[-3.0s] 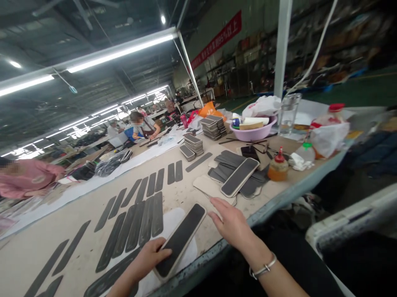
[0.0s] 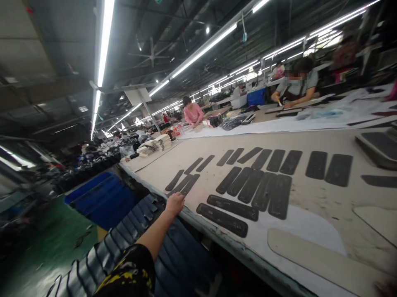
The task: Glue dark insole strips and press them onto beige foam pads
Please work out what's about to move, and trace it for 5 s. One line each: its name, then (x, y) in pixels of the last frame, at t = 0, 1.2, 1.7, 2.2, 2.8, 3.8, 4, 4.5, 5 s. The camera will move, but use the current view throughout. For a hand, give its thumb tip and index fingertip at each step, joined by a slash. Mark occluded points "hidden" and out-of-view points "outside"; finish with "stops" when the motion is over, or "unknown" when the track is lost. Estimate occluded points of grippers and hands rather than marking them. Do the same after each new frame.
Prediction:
beige foam pad: (326, 262) hidden (324, 260) (333, 266) stops
dark insole strip: (188, 186) (191, 185) (216, 178) (378, 273) outside (339, 264) (341, 266) (337, 265) (333, 263)
left hand: (184, 200)/(186, 199) (182, 199)/(182, 200) (204, 187)/(202, 185) (295, 240)/(287, 244) (319, 269)/(300, 266) (272, 233)/(271, 237) (270, 234)/(271, 239) (274, 234)/(271, 240) (275, 234)/(271, 239)

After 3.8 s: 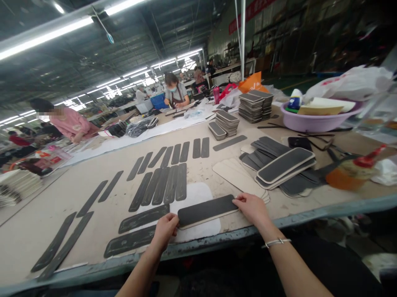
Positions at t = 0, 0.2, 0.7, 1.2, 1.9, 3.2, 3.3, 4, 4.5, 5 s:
right hand: (236, 200)/(237, 203) (235, 201)/(237, 204) (234, 202)/(239, 204) (235, 201)/(238, 203) (235, 202)/(238, 203) (234, 201)/(236, 203) (235, 201)/(236, 203) (234, 202)/(237, 203) (228, 198)/(231, 191) (211, 219)/(217, 200)

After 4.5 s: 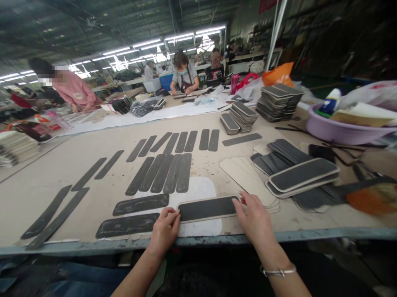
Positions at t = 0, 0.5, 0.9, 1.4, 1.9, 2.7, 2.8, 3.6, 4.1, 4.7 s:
beige foam pad: (208, 210) (208, 210) (208, 210) (208, 210) (209, 209) (209, 212) (213, 209) (298, 172) (293, 175) (293, 175)
dark insole strip: (208, 209) (211, 210) (211, 210) (211, 210) (211, 209) (211, 211) (215, 210) (299, 172) (293, 174) (293, 174)
beige foam pad: (245, 178) (245, 178) (245, 178) (245, 178) (245, 178) (245, 178) (245, 178) (245, 178) (249, 182) (234, 193)
left hand: (178, 216)/(181, 212) (178, 216)/(180, 213) (176, 217)/(179, 209) (213, 233)/(206, 207) (189, 220)/(189, 206) (194, 209)/(186, 209) (205, 204)/(194, 206) (297, 169)/(289, 172) (255, 202)/(266, 185) (253, 188)/(248, 187)
right hand: (235, 201)/(238, 193) (212, 219)/(220, 199) (222, 215)/(231, 198) (224, 216)/(232, 198) (222, 215)/(231, 197) (302, 207)/(300, 188) (354, 214)/(345, 192) outside (391, 213)/(382, 199) (341, 206)/(341, 193)

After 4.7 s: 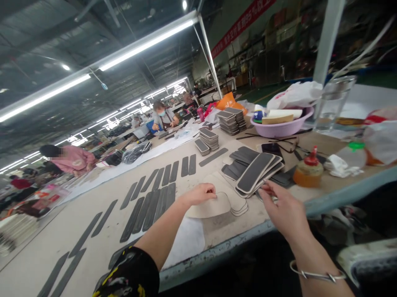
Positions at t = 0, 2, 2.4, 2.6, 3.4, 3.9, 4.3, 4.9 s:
beige foam pad: (208, 206) (192, 232) stops
dark insole strip: (69, 273) (43, 294) (89, 251) (130, 242) (189, 232) (192, 232) stops
left hand: (216, 197)/(214, 198) outside (54, 291)/(54, 282) (94, 278)/(92, 270) (164, 234)/(162, 232) (169, 238)/(166, 233) (169, 239)/(167, 235) (167, 240)/(165, 233)
right hand: (262, 191)/(264, 181) (209, 231)/(208, 218) (209, 231)/(207, 217) (208, 222)/(208, 211) (221, 216)/(221, 213) (221, 217)/(223, 218) stops

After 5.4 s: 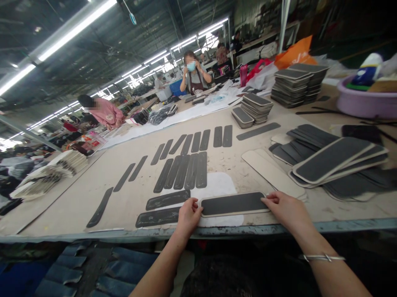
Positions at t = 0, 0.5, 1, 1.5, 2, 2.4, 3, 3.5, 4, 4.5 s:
left hand: (200, 208)/(198, 202) (199, 208)/(199, 205) (200, 207)/(201, 203) (200, 206)/(203, 205) (201, 206)/(203, 204) (200, 207)/(202, 204) (254, 223)/(243, 199) (213, 220)/(210, 200) (210, 214)/(210, 200) (210, 206)/(207, 202)
right hand: (263, 199)/(267, 201) (264, 199)/(267, 201) (265, 200)/(265, 200) (267, 196)/(266, 194) (213, 225)/(217, 201) (246, 209)/(255, 192) (248, 209)/(254, 193) (246, 209)/(255, 192) (245, 212)/(253, 194) (292, 202)/(287, 186)

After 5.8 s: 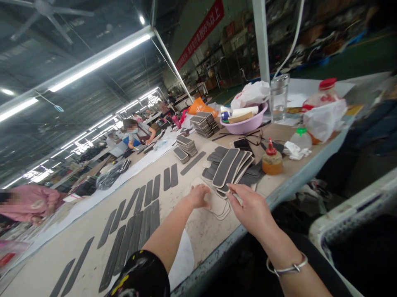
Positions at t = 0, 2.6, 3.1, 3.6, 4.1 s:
beige foam pad: (210, 198) (189, 247) (192, 246) (181, 252) (186, 251)
left hand: (209, 210)/(210, 195) outside unknown

